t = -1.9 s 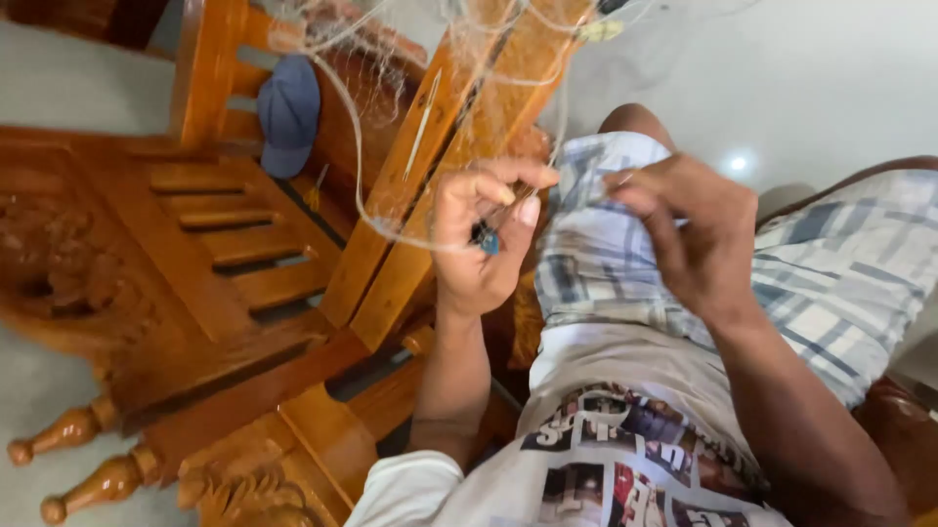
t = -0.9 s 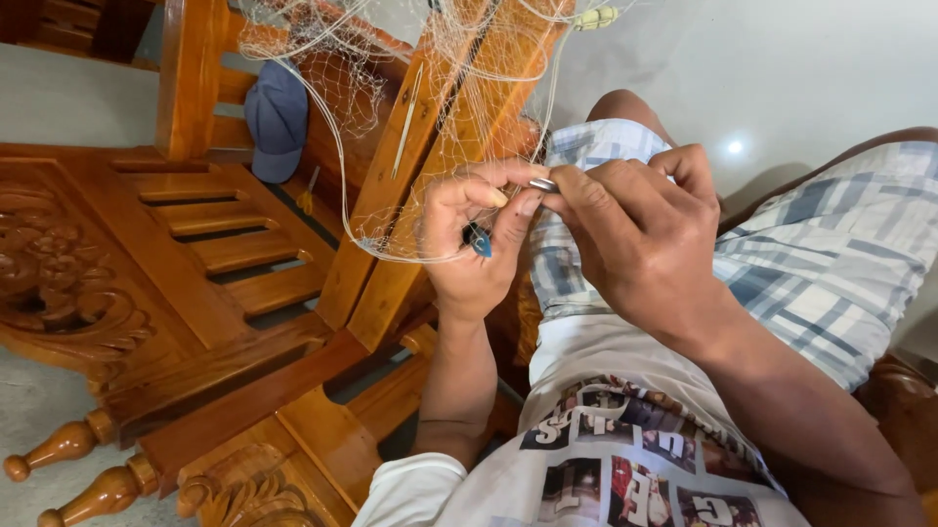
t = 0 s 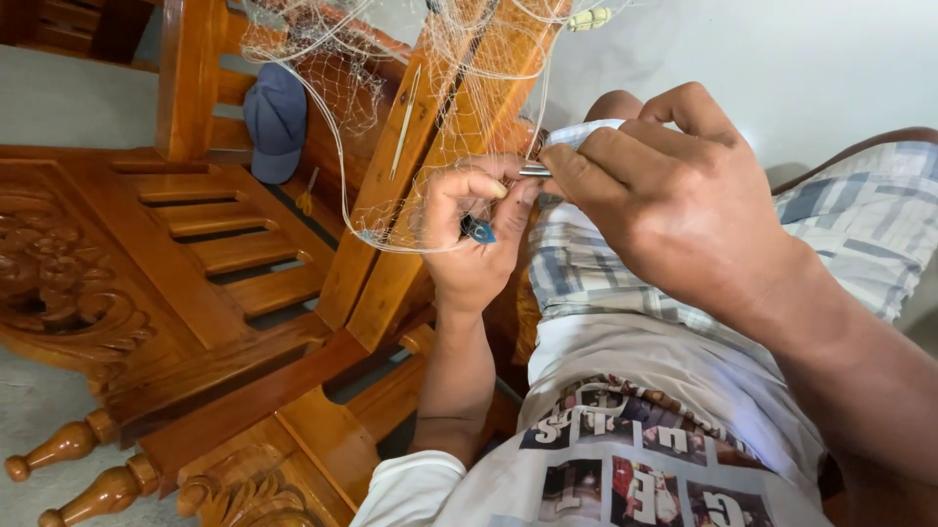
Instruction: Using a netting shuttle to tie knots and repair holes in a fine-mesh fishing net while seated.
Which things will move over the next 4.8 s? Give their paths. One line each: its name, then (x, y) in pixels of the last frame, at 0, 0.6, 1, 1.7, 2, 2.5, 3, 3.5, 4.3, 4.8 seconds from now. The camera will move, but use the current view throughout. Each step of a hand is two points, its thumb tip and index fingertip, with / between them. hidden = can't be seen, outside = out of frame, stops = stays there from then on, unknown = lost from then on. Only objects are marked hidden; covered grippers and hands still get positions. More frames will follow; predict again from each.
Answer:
blue netting shuttle: (476, 228) (470, 225) (446, 197) (443, 174) (447, 179) (441, 193) (398, 195) (376, 199) (392, 179) (388, 190)
small blue-handled scissors: (539, 171) (542, 169) (576, 266) (560, 251) (559, 249) (606, 232) (564, 230) (574, 227) hidden hidden
fine-mesh fishing net: (447, 110) (453, 92) (462, 80) (440, 59) (440, 61) (430, 61) (381, 59) (380, 52) (405, 57) (394, 59)
left hand: (525, 191)/(499, 194) (519, 196)/(498, 187) (479, 184)/(497, 185) (472, 159)/(503, 166) (478, 164)/(504, 170) (463, 166)/(481, 159) (415, 154)/(417, 131) (392, 161)/(383, 145) (417, 149)/(413, 153) (423, 166)/(408, 169)
right hand: (548, 152)/(570, 151) (592, 134)/(564, 154) (548, 241)/(533, 228) (534, 197)/(509, 173) (532, 199)/(509, 164) (628, 116)/(589, 115) (560, 142)/(553, 133) (570, 147)/(568, 142) (554, 242)/(559, 240) (522, 277)/(516, 259)

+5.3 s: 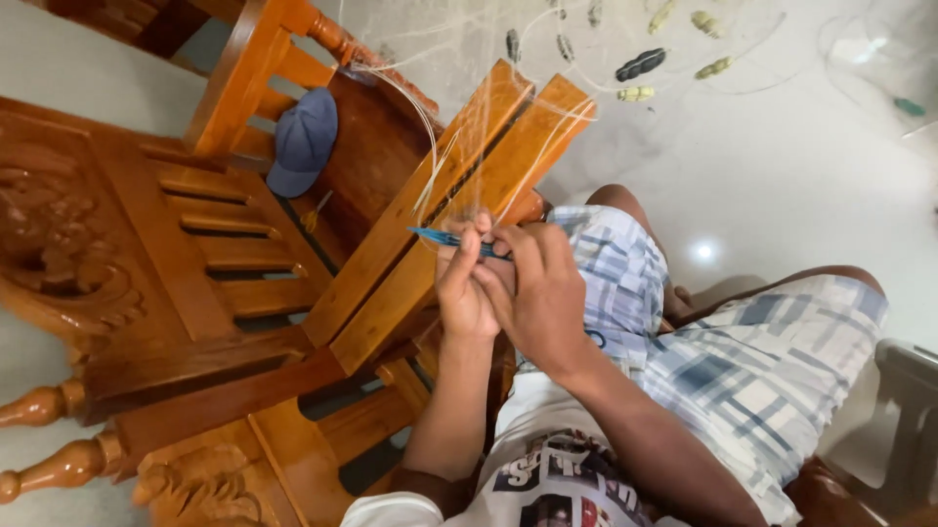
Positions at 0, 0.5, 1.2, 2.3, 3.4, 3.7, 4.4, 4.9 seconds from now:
blue netting shuttle: (462, 243) (513, 249) (601, 122) (720, 222) (566, 241) (565, 250) (766, 218) (665, 230)
fine-mesh fishing net: (476, 124) (458, 122) (386, 111) (477, 173) (491, 130) (489, 137) (480, 145) (494, 143)
left hand: (473, 234)/(469, 236) (453, 224)/(456, 225) (376, 196)/(379, 204) (489, 241)/(494, 237) (556, 250)/(506, 223) (554, 245)/(501, 226) (550, 275)/(502, 244) (633, 293)/(579, 250)
right hand: (473, 265)/(497, 228) (545, 275)/(517, 246) (595, 133)/(576, 145) (715, 245)/(695, 253) (556, 267)/(550, 267) (601, 291)/(608, 211) (828, 196)/(811, 184) (681, 225)/(698, 197)

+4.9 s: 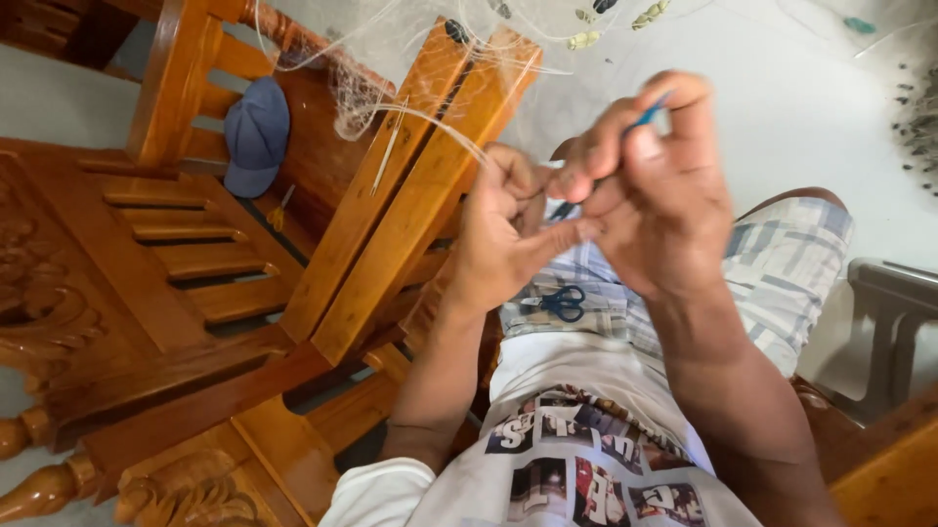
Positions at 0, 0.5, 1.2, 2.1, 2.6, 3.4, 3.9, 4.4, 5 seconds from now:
blue netting shuttle: (613, 154) (670, 138) (698, 122) (619, 190) (607, 140) (520, 163) (520, 224) (481, 202) (454, 173)
fine-mesh fishing net: (425, 88) (415, 97) (436, 96) (410, 92) (411, 81) (367, 95) (340, 139) stops
left hand: (592, 229)/(533, 193) (565, 229)/(496, 207) (538, 207)/(473, 196) (511, 183)/(444, 172) (439, 162)/(444, 164) (441, 175)/(410, 208) (439, 215)/(399, 252) (417, 211)/(392, 251) (430, 208)/(399, 240)
right hand: (628, 145)/(642, 112) (701, 123)/(718, 97) (729, 112)/(758, 78) (548, 184)/(550, 178) (542, 150)/(544, 144) (475, 155)/(476, 143) (464, 181)/(477, 183) (432, 214)/(457, 191) (457, 175)/(486, 173)

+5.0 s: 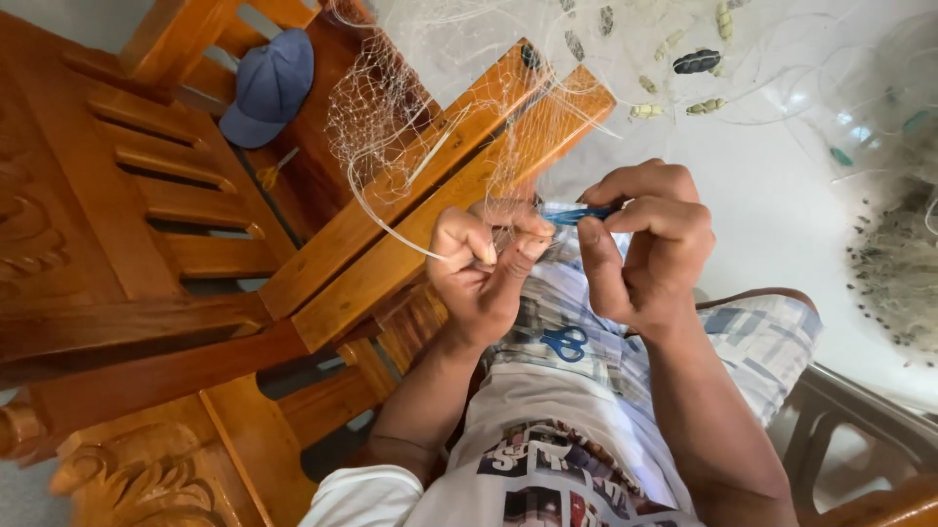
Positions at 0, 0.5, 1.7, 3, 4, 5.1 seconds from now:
blue netting shuttle: (583, 214) hidden (607, 247) (669, 356) (692, 347) (610, 350)
fine-mesh fishing net: (469, 139) (481, 134) (484, 147) (493, 148) (490, 152) (505, 142)
left hand: (542, 239)/(495, 260) (564, 232)/(512, 260) (549, 245)/(504, 256) (557, 252)/(524, 274) (556, 274)/(518, 276) (577, 256)/(523, 249)
right hand: (586, 217)/(619, 225) (572, 248)/(584, 230) (616, 255)/(602, 232) (635, 319)/(625, 289) (610, 318)/(614, 301) (567, 348)/(578, 309)

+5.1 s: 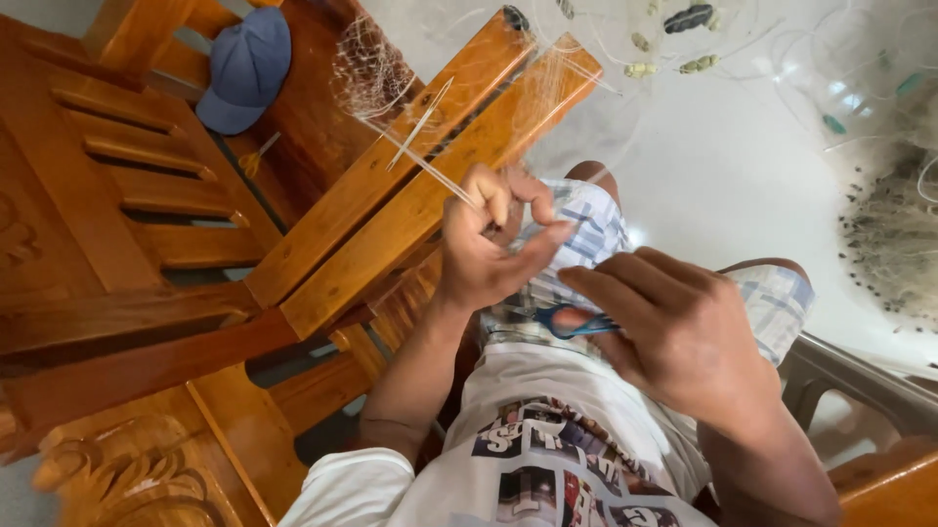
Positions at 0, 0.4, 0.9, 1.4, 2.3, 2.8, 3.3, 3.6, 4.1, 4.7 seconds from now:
blue netting shuttle: (598, 324) (637, 319) (686, 327) (735, 310) (693, 264) (623, 353) (696, 253) (611, 198) (579, 211) hidden
fine-mesh fishing net: (484, 110) (475, 119) (494, 116) (514, 100) (530, 82) (544, 94) (512, 99) (488, 106) (468, 109) (453, 109)
left hand: (563, 229)/(507, 223) (527, 254)/(552, 218) (552, 259)/(589, 191) (588, 200)/(624, 168) (572, 172)/(579, 150) (595, 222)/(618, 180) (564, 195)/(589, 196) (552, 206)/(573, 207) (533, 206)/(561, 211) (499, 207)/(526, 190)
right hand: (555, 323)/(565, 283) (603, 295)/(589, 279) (624, 305)/(614, 290) (674, 281)/(661, 264) (651, 235)/(637, 232) (620, 313)/(595, 294) (702, 272)/(672, 197) (620, 187)/(625, 194) (593, 199)/(591, 204) (439, 392)/(401, 415)

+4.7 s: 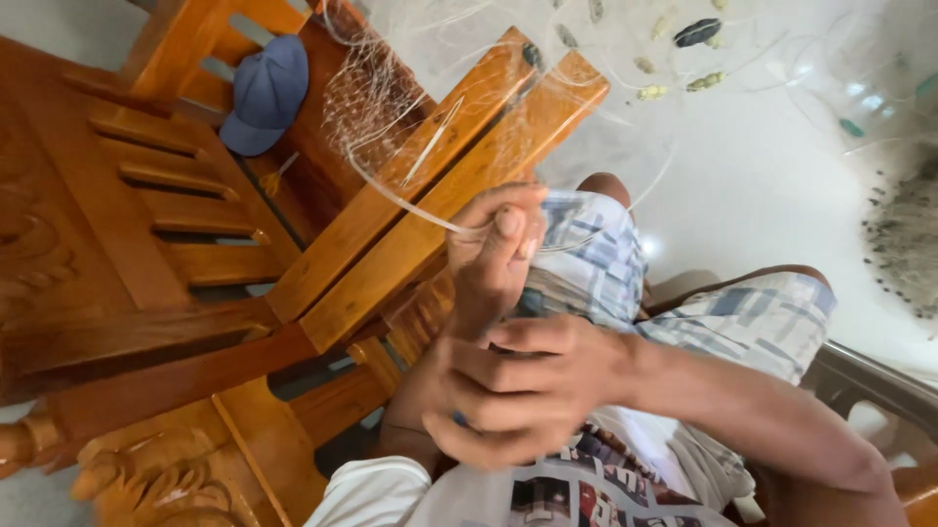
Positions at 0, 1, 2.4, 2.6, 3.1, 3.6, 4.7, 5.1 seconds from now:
blue netting shuttle: hidden (628, 341) (650, 377) (702, 276) (611, 425) (620, 194) (658, 203) (606, 185)
fine-mesh fishing net: (469, 124) (492, 113) (496, 131) (502, 134) (497, 141) (509, 134) stops
left hand: (516, 217)/(542, 200) (544, 204)/(538, 200) (553, 256)/(529, 254) (554, 274)/(549, 262) (571, 297)/(556, 265) (581, 258)/(564, 253) (547, 238)/(563, 245) (527, 218)/(561, 247)
right hand: (461, 398)/(425, 421) (596, 287)/(568, 278) (584, 396)/(611, 388) (706, 272)/(694, 242) (619, 430)/(579, 412) (630, 200)/(616, 182) (668, 208)/(652, 197) (584, 188)/(584, 176)

